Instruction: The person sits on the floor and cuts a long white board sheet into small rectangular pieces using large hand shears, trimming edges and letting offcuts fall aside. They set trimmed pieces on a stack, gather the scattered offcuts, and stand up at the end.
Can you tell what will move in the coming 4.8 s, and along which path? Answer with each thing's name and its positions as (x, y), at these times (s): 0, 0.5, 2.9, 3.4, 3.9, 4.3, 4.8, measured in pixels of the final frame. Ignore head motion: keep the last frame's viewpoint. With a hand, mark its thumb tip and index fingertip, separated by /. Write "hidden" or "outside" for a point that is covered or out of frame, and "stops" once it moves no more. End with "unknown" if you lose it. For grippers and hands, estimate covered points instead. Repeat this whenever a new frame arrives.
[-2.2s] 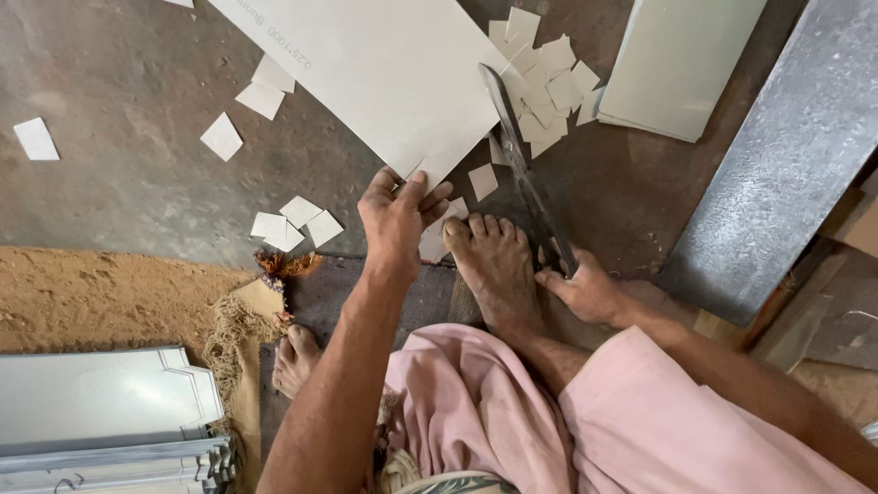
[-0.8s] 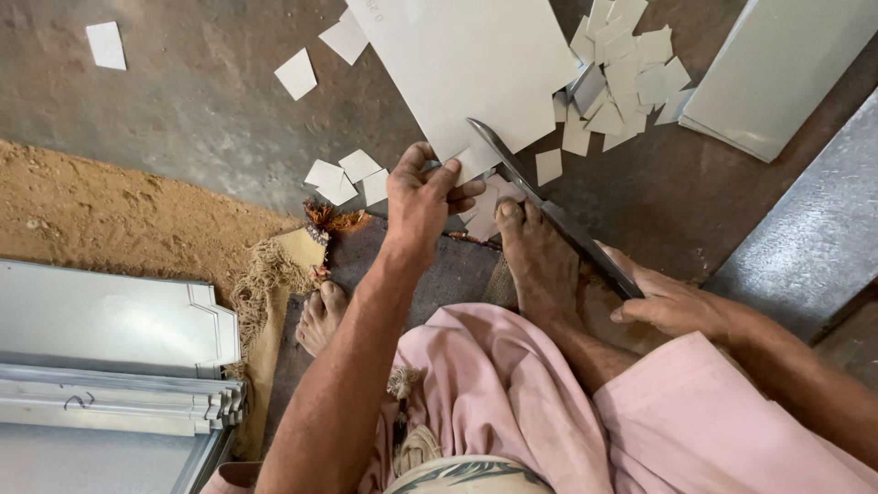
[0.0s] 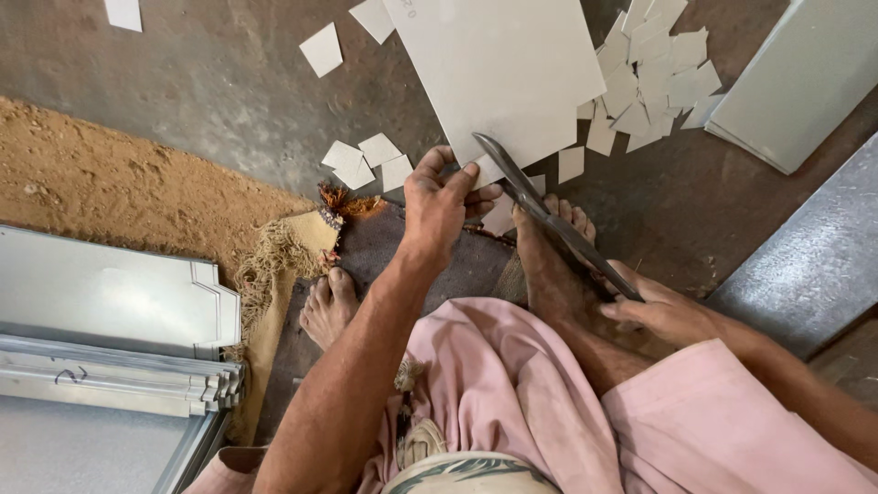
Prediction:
large metal hand shears: (549, 220) (541, 224) (694, 218) stops
long white sheet with printed text: (497, 69) (493, 77) (577, 174) (530, 79) (406, 109) (478, 113) (410, 91)
right hand: (607, 307)/(592, 272) (583, 308)/(576, 277) (716, 188)/(720, 172) (667, 150)/(652, 147) (653, 148)/(636, 152) (646, 133)/(647, 123) (644, 117)/(647, 103)

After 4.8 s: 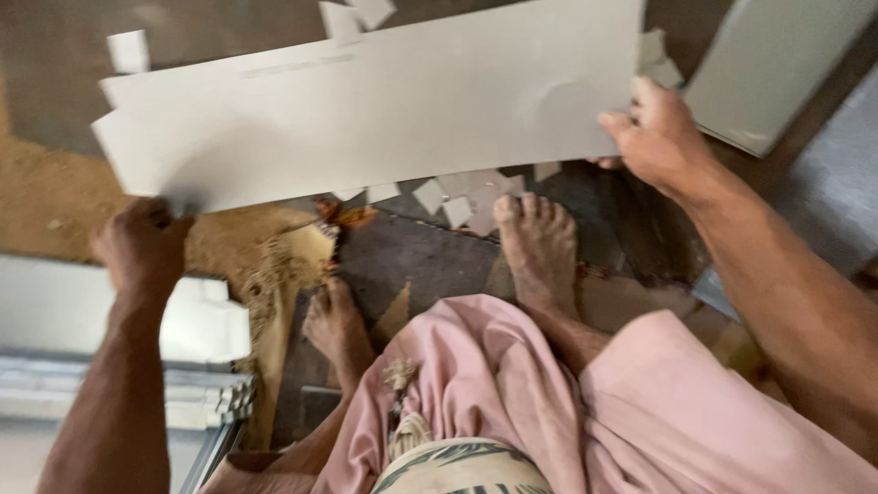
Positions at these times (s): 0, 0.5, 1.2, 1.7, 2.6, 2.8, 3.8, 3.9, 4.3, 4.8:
large metal hand shears: (644, 211) (644, 211) (644, 211) (622, 221) (614, 208) (615, 207) (610, 207) (608, 206) (604, 205) (617, 217)
long white sheet with printed text: (377, 110) (372, 108) (384, 116) (380, 110) (390, 114) (387, 117) (380, 114) (381, 115) (379, 117) (340, 63)
left hand: (190, 216)/(173, 212) (419, 226)/(431, 230) (551, 145)/(557, 143) (554, 128)/(554, 122) (557, 133)/(552, 127) (558, 133)/(556, 128) (559, 134)/(559, 128) (558, 135)/(559, 129) (553, 135)/(553, 130) (521, 149)/(518, 138)
right hand: (603, 116)/(606, 102) (617, 121)/(616, 111) (622, 222)/(661, 185) (614, 299)/(644, 310) (609, 335)/(609, 271) (612, 335)/(617, 268) (589, 314)/(591, 309) (589, 313)/(588, 309) (585, 304)/(578, 288) (509, 229)/(511, 207)

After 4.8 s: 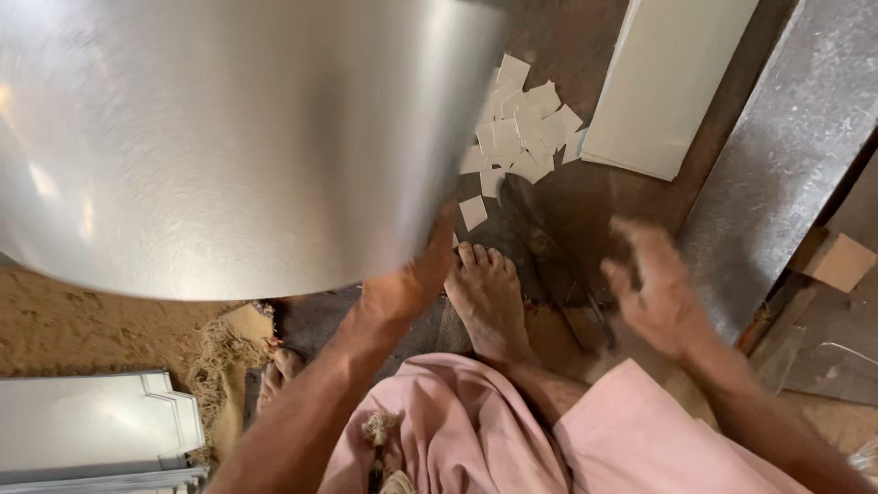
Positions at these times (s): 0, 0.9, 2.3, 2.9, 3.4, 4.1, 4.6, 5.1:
large metal hand shears: (551, 254) hidden (516, 279) (467, 266) (471, 263) (460, 259) (473, 253) (427, 259)
long white sheet with printed text: (247, 144) (427, 131) (353, 202) (348, 207) (351, 206) (349, 191) (390, 90) (347, 101)
left hand: (448, 200)/(443, 189) (408, 256)/(415, 248) (356, 254)/(359, 248) (360, 251)/(364, 240) (367, 250)/(368, 247) (367, 243)/(368, 239) (262, 162)/(264, 155) (300, 171)/(291, 133)
right hand: (459, 272)/(457, 250) (468, 209)/(462, 213) (599, 345)/(569, 326) (561, 327)/(540, 318) (528, 317)/(546, 294) (517, 305)/(521, 291) (517, 297)/(521, 291) (428, 246)/(436, 234)

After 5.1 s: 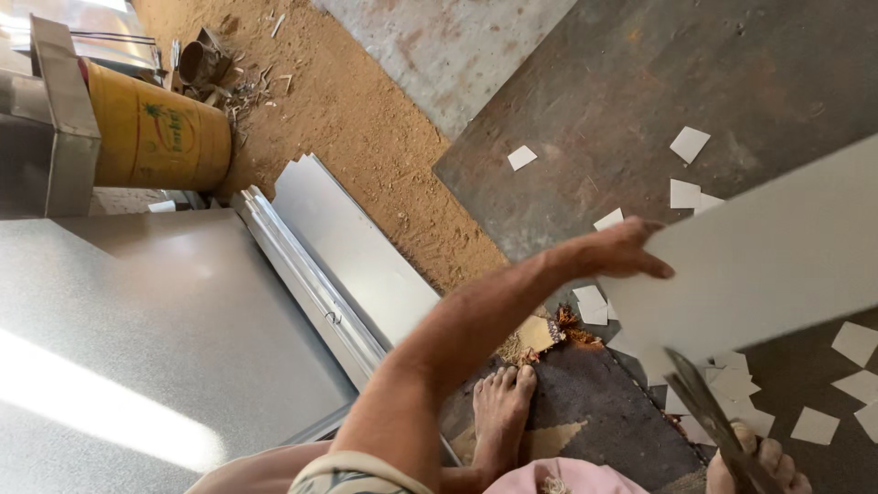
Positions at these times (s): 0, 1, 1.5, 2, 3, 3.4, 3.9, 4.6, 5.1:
large metal hand shears: (716, 425) outside outside (872, 480) (782, 485) (776, 480) (757, 471) (745, 462) (737, 480)
long white sheet with printed text: (761, 254) (815, 314) (816, 310) (812, 313) (787, 326) (789, 333) (779, 326) (779, 300) (784, 284)
left hand: (667, 272)/(676, 242) (807, 337)/(777, 318) (774, 379)/(764, 378) (764, 382)/(768, 382) (715, 364)/(721, 362) (716, 365)/(721, 363) (707, 369)/(711, 364) (712, 361)/(701, 365) (766, 239)/(746, 222)
right hand: (734, 418)/(750, 416) outside outside outside outside outside outside outside outside

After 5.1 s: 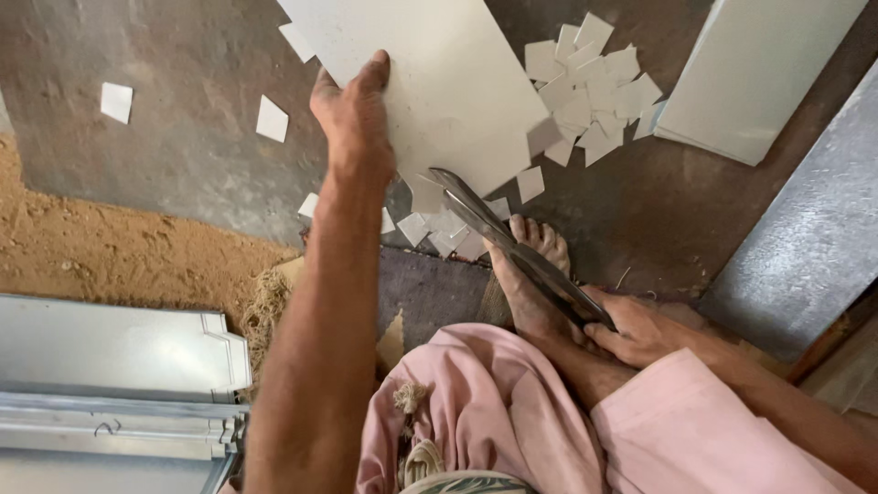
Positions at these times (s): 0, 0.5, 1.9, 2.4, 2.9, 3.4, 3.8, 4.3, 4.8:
large metal hand shears: (514, 251) (564, 217) (564, 217) (578, 206) (589, 196) (599, 188) (590, 181) (724, 445) hidden
long white sheet with printed text: (425, 82) (382, 62) outside outside outside (134, 373) stops
left hand: (377, 48)/(361, 38) (338, 60)/(273, 21) unknown
right hand: (597, 332)/(579, 313) (604, 194)/(615, 151) outside (166, 314)/(170, 301) (210, 233)/(197, 199) (616, 231)/(660, 177) (576, 357)/(583, 322) (707, 469)/(712, 465) outside

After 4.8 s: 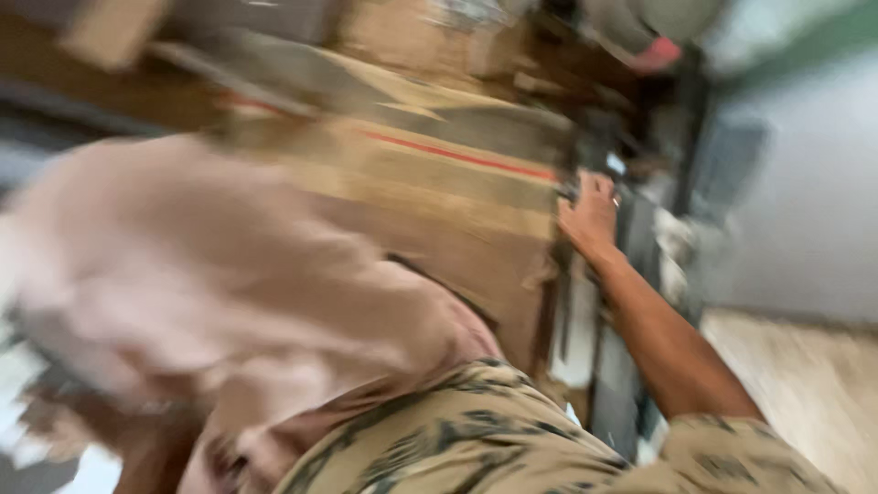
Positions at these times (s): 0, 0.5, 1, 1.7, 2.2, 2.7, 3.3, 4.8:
left hand: (86, 480)/(78, 437) outside (188, 465)/(102, 483) outside outside outside outside (128, 469)/outside
right hand: (560, 198)/(580, 168) (260, 217)/(262, 197) (150, 457)/outside (7, 465)/outside outside outside outside (109, 484)/outside

